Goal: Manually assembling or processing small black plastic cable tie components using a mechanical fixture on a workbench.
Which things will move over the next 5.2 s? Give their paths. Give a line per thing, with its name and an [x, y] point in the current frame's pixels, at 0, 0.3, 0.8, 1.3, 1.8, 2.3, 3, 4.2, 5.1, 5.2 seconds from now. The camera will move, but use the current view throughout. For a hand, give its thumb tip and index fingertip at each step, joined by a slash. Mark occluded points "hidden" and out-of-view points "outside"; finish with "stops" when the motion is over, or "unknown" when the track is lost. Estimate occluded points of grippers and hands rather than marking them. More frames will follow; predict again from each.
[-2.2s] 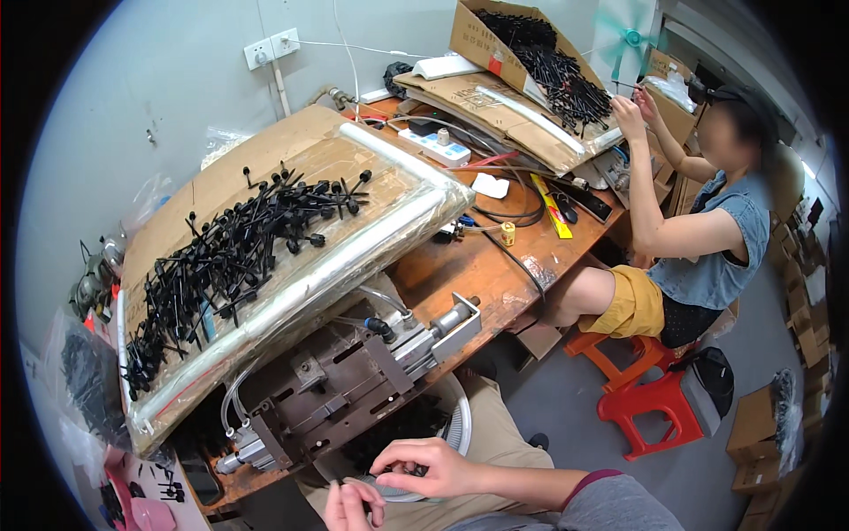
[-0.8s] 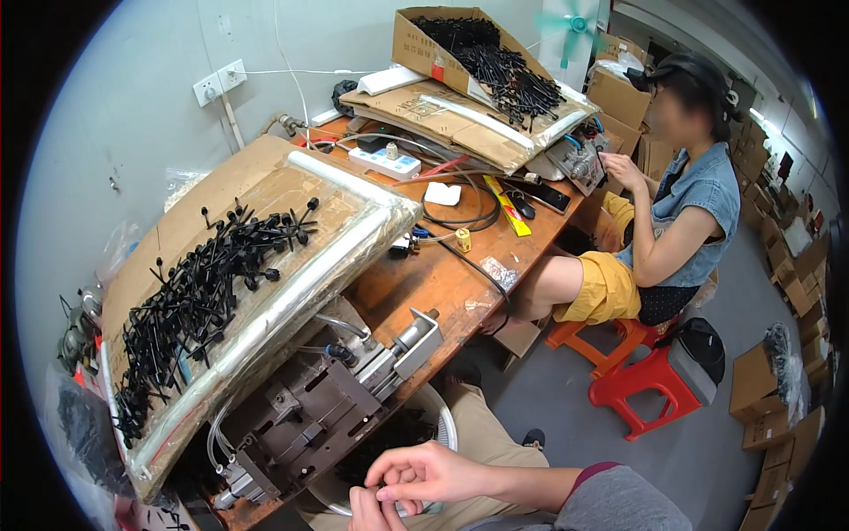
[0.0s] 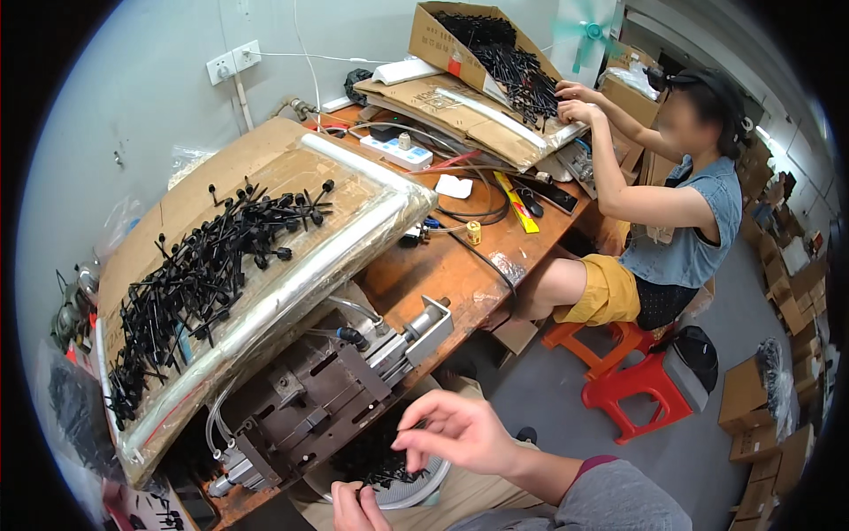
short black plastic stake: [359, 491] [332, 515] outside outside hidden hidden hidden hidden hidden hidden
small bunch of black plastic stakes: hidden hidden hidden hidden hidden hidden [216, 311] [343, 440] [389, 432] [390, 434]
black plastic stake with round head: hidden hidden hidden hidden hidden hidden hidden [304, 456] [307, 416] [306, 414]
left hand: [368, 490]/[364, 488] [335, 510]/[351, 512] outside/[291, 523] outside [75, 385]/[74, 384] [105, 352]/[96, 345] [335, 512]/[306, 483] [361, 489]/[326, 473] [352, 455]/[336, 445] [352, 455]/[335, 445]
right hand: [401, 445]/[397, 435] [368, 473]/[360, 458] unknown

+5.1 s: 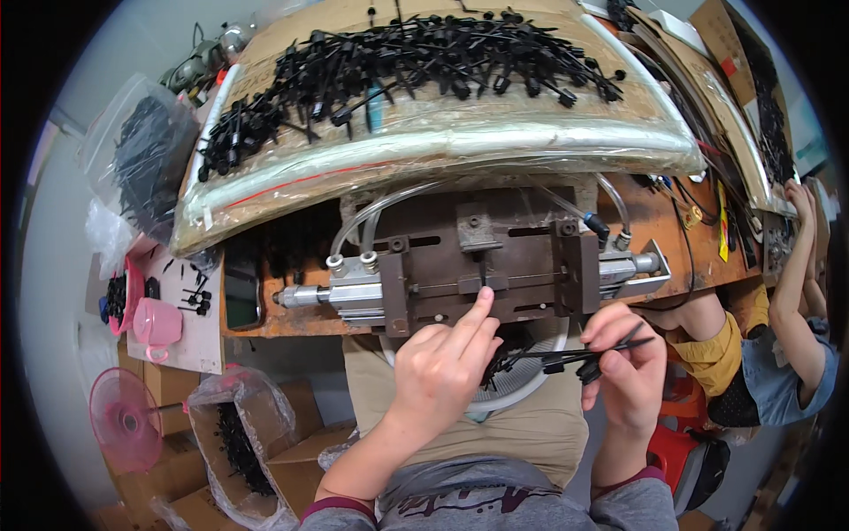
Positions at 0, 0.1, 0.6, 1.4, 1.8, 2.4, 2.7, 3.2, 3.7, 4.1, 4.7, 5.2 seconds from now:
small bunch of black plastic stakes: [588, 357] [585, 359] [566, 365] [531, 366] [502, 392] [398, 384] [405, 387] [407, 386] [405, 388] [449, 377] [451, 382] [459, 440]
black plastic stake with round head: hidden hidden hidden [535, 327] [489, 359] [502, 331] [494, 287] [485, 279] [483, 279] [480, 288] hidden hidden
black plastic stake with round head: hidden hidden hidden hidden hidden hidden hidden hidden hidden hidden [499, 363] [508, 378]
left hand: [491, 345]/[488, 326] [491, 345]/[488, 326] [521, 415]/[535, 386] [486, 392]/[478, 356] [514, 412]/[511, 380] [417, 369]/[430, 354] [410, 368]/[430, 366] [418, 353]/[441, 364] [413, 349]/[437, 375] [487, 366]/[487, 391] [499, 413]/[481, 349] [493, 430]/[510, 411]
right hand: [603, 360]/[595, 345] [598, 356]/[589, 346] [563, 362]/[553, 360] [537, 378]/[547, 369] [517, 403]/[524, 381] [509, 372]/[507, 360] [496, 346]/[495, 335] [490, 342]/[487, 317] [492, 342]/[489, 322] [467, 360]/[456, 341] [511, 323]/[503, 320] [522, 334]/[506, 334]

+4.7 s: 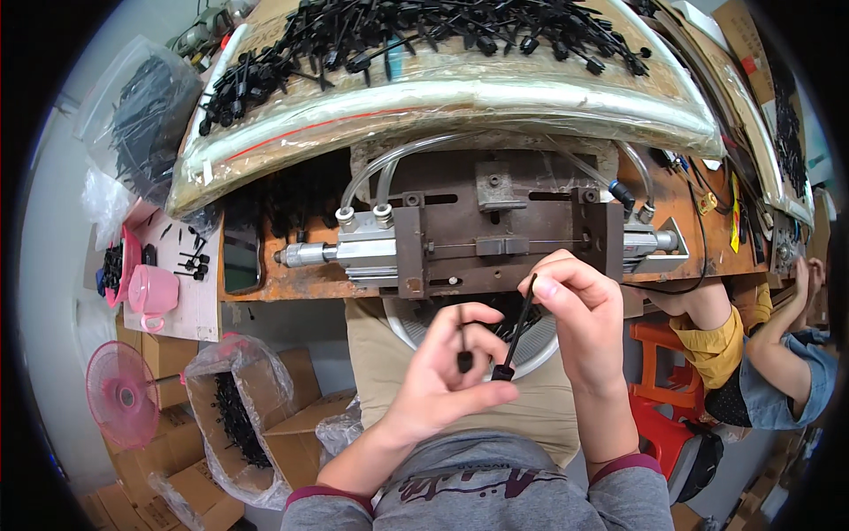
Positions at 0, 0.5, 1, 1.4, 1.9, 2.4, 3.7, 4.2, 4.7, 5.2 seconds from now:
small bunch of black plastic stakes: [464, 352] [471, 414] [463, 449] [472, 456] [476, 451] [477, 451] [329, 429] [346, 408] [444, 366] [394, 301]
black plastic stake with round head: [517, 332] [526, 348] [528, 350] [542, 346] [543, 350] [540, 356] hidden hidden hidden hidden
left hand: [514, 387]/[497, 317] [506, 405]/[527, 385] [498, 417]/[515, 396] [502, 419]/[518, 399] [509, 416]/[523, 395] [508, 416]/[521, 394] [363, 398]/[329, 384] [390, 371]/[356, 353] [457, 376]/[452, 356] [420, 355]/[398, 289]
right hand: [533, 290]/[524, 286] [543, 302]/[527, 301] [553, 302]/[537, 305] [565, 304]/[544, 309] [569, 308]/[547, 312] [568, 313]/[546, 316] unknown

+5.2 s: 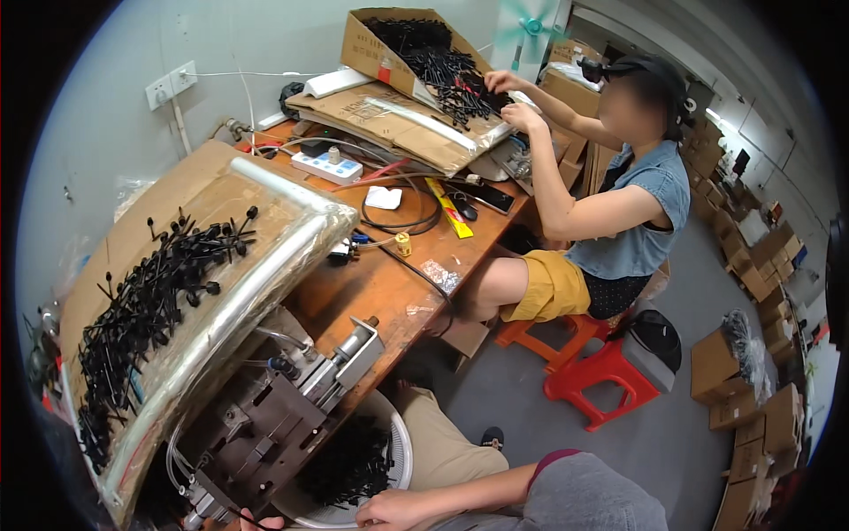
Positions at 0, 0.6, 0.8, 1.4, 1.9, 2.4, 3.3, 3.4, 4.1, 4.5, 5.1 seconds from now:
small bunch of black plastic stakes: [244, 516] [269, 521] [284, 520] [300, 527] outside outside [339, 523] [339, 523] hidden hidden hidden
left hand: outside/[242, 508] [292, 525]/[275, 508] [308, 524]/[293, 511] [293, 518]/[310, 522] [313, 519]/[337, 517] [318, 516]/[321, 503] [359, 506]/[306, 477] [357, 508]/[306, 477] [57, 416]/[66, 438] [70, 393]/[77, 413] [119, 456]/[91, 422]
right hand: [373, 530]/[366, 525] [376, 523]/[373, 519] [374, 527]/[371, 521] [389, 484]/[368, 472] [397, 528]/[363, 510] outside outside/[311, 514] outside/[312, 516] [352, 522]/[338, 518] [362, 530]/[352, 530] [279, 412]/[268, 407]

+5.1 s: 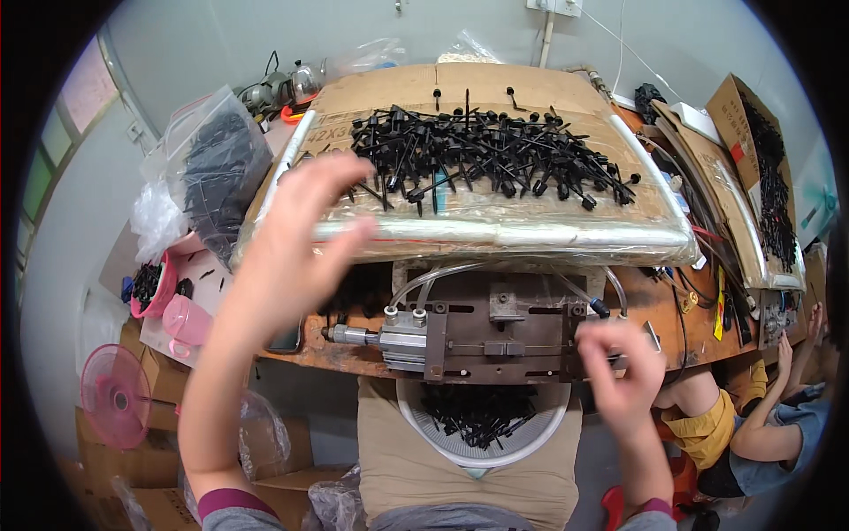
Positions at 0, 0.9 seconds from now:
left hand: [357, 231]/[356, 176] [463, 455]/[467, 416]
right hand: [577, 343]/[580, 333] [507, 190]/[499, 157]

